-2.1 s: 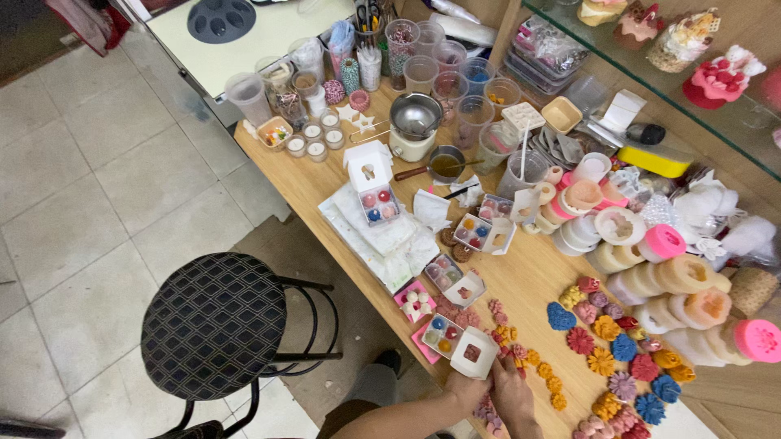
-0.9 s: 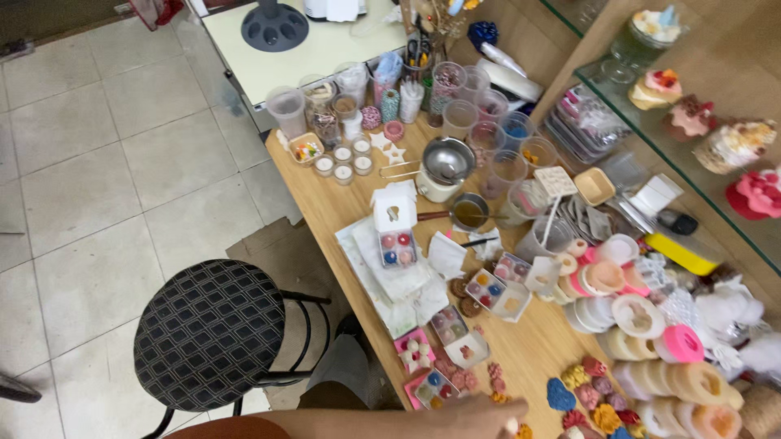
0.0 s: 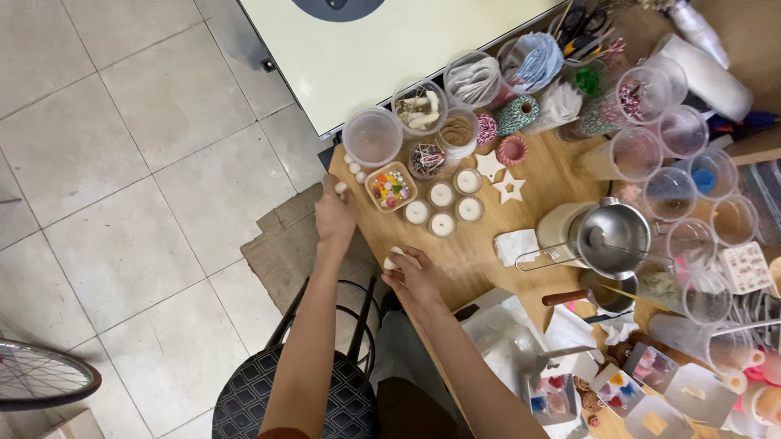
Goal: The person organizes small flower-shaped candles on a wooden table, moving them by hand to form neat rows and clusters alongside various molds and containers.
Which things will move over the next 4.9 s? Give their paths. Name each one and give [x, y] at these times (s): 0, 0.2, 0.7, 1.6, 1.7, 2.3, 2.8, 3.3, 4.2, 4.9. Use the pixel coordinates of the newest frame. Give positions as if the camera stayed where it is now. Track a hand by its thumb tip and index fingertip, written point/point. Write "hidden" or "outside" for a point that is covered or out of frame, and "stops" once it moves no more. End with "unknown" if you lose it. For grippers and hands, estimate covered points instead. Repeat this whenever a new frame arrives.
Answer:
small white wax piece: [340, 188] [337, 169] [359, 176] [359, 176] [359, 176] hidden hidden hidden hidden hidden
small white wax pieces: [393, 259] [374, 242] [371, 226] [376, 184] [376, 184] hidden hidden hidden hidden hidden
small orange flower candle: outside outside outside outside outside outside outside outside outside [539, 430]
left hand: [349, 190]/[339, 181] [343, 165]/[332, 157] [347, 180]/[343, 170] [360, 179]/[353, 172] [365, 176]/[354, 167] [493, 199]/[475, 185] outside outside outside outside
right hand: [395, 254]/[398, 248] [377, 235]/[379, 233] [380, 221]/[372, 220] [391, 202]/[383, 197] [402, 207]/[390, 206] outside/[633, 426] outside outside outside outside

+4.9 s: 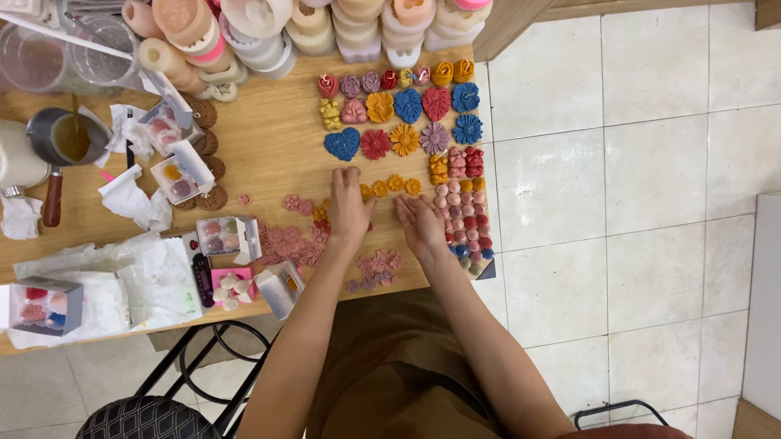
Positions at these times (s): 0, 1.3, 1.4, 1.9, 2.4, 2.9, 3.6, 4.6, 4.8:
small orange flower candle: [364, 191] [365, 171] stops
small orange flower candle: [379, 188] [379, 164] stops
small orange flower candle: [395, 183] [399, 168] stops
small orange flower candle: [412, 187] [416, 167] stops
left hand: [376, 200]/[360, 174] [376, 177]/[348, 161] [375, 181]/[347, 161] [363, 295]/[345, 278] [303, 309]/[287, 302] [270, 348]/[252, 342] [286, 350]/[268, 332] [379, 264]/[366, 245] [390, 217]/[371, 198]
right hand: [414, 202]/[421, 194] [414, 190]/[424, 181] [413, 190]/[420, 182] [340, 229]/[343, 206] [301, 218]/[296, 202] [277, 252]/[262, 233] [288, 252]/[275, 229] [396, 196]/[401, 192] [404, 192]/[413, 188]

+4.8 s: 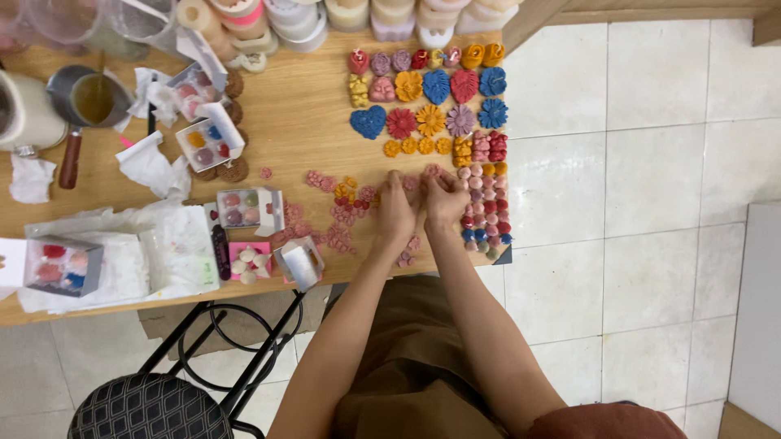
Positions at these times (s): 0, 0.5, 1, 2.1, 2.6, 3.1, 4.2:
small pink flower candle: [411, 182] [419, 164] stops
left hand: [417, 196]/[399, 177] [421, 174]/[413, 166] [423, 172]/[415, 164] [377, 306]/[368, 290] [380, 301]/[371, 285] [386, 284]/[378, 266] [394, 175]/[371, 163]
right hand: [429, 174]/[438, 170] [436, 181]/[429, 178] [436, 181]/[440, 176] [291, 229]/[278, 206] [306, 226]/[301, 213] [316, 228]/[304, 217] [412, 182]/[430, 174]

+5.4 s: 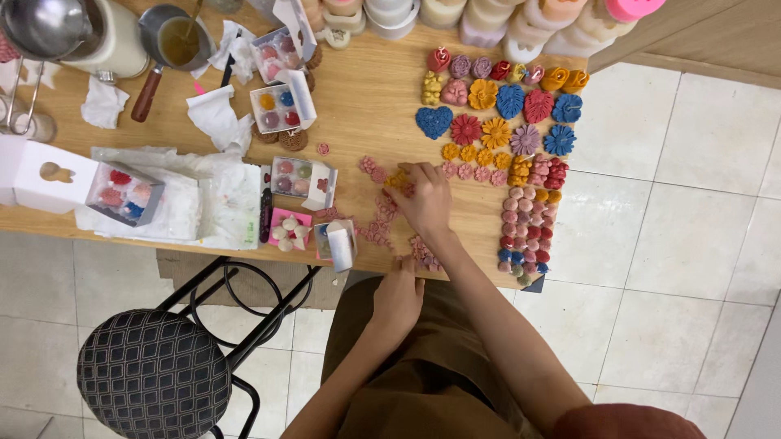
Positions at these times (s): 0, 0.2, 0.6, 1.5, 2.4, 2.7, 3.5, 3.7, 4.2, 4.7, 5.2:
dusty pink blossom candle: [378, 174] [380, 170] [486, 205] [500, 203] [496, 197] stops
dusty pink blossom candle: hidden hidden hidden [427, 199] [481, 194] stops
dusty pink blossom candle: [367, 165] [367, 165] [367, 165] [367, 165] [367, 165] [367, 165] [451, 193] [458, 196] [466, 190] stops
left hand: [419, 280]/[409, 262] [416, 273]/[409, 267] [422, 209]/[411, 183] [430, 210]/[427, 193] [479, 205]/[472, 176] [449, 249]/[443, 225] [421, 295]/[415, 277] [425, 293]/[419, 277] [429, 293]/[420, 273] [410, 285]/[400, 271] [324, 197]/[301, 175]
right hand: [391, 189]/[402, 168] [377, 174]/[381, 163] [475, 213]/[484, 207] [500, 209]/[525, 192] [511, 221]/[535, 204] [472, 213]/[478, 199] [448, 201]/[463, 176] [457, 202]/[471, 181] [456, 199]/[475, 171] [458, 200]/[474, 173] [430, 191]/[433, 189]

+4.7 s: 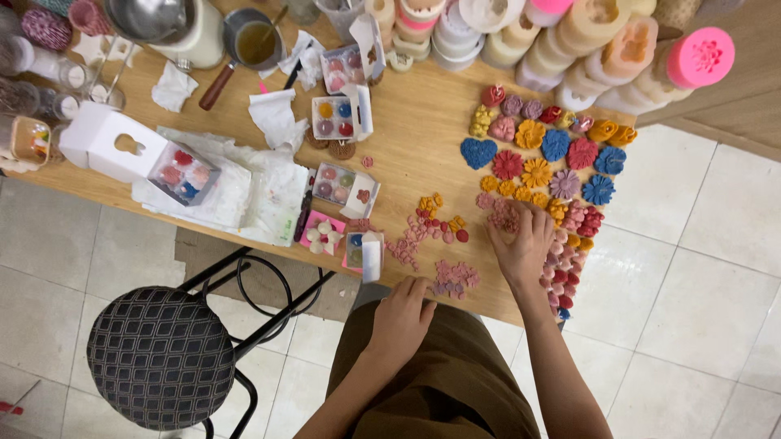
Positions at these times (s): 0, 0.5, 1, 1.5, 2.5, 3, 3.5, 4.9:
white gift box of round candles: [343, 188] [338, 185] [327, 177] [328, 179] [324, 179] [325, 177] [319, 184] [319, 184]
small pink rose candle: hidden hidden hidden hidden [368, 182] [368, 187] [506, 244] [518, 247]
left hand: [433, 300]/[426, 284] [362, 202]/[344, 178] [329, 183]/[315, 152] [326, 186]/[323, 168] [331, 190]/[328, 168] [339, 185]/[335, 160] [473, 276]/[470, 260] [509, 246]/[502, 246]
right hand: [490, 225]/[510, 202] [466, 212]/[469, 210] [496, 264]/[499, 252] [451, 254]/[454, 241] [371, 195]/[367, 179] [384, 203]/[370, 186] [500, 255]/[508, 236] [505, 282]/[518, 267]

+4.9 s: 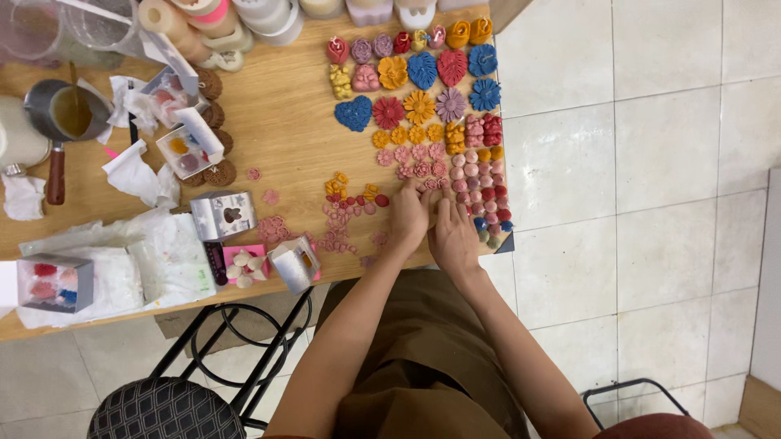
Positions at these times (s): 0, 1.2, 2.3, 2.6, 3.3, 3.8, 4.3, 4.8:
small pink rose candle: hidden [324, 167] [410, 199] [412, 188] [414, 186] [406, 187] stops
small pink rose candle: hidden hidden hidden [383, 200] [400, 187] [393, 188] stops
left hand: [430, 189]/[424, 192] [241, 216]/[241, 203] [286, 211]/[277, 197] [388, 206]/[380, 194] [403, 193]/[385, 172] [393, 204]/[377, 175] [342, 315]/[327, 301] [321, 261]/[307, 241]
right hand: [435, 226]/[440, 207] [317, 175]/[312, 162] [405, 226]/[413, 212] [414, 219]/[416, 206] [422, 221]/[421, 201] [413, 217]/[411, 199] [288, 221]/[268, 228] [295, 217]/[284, 205]

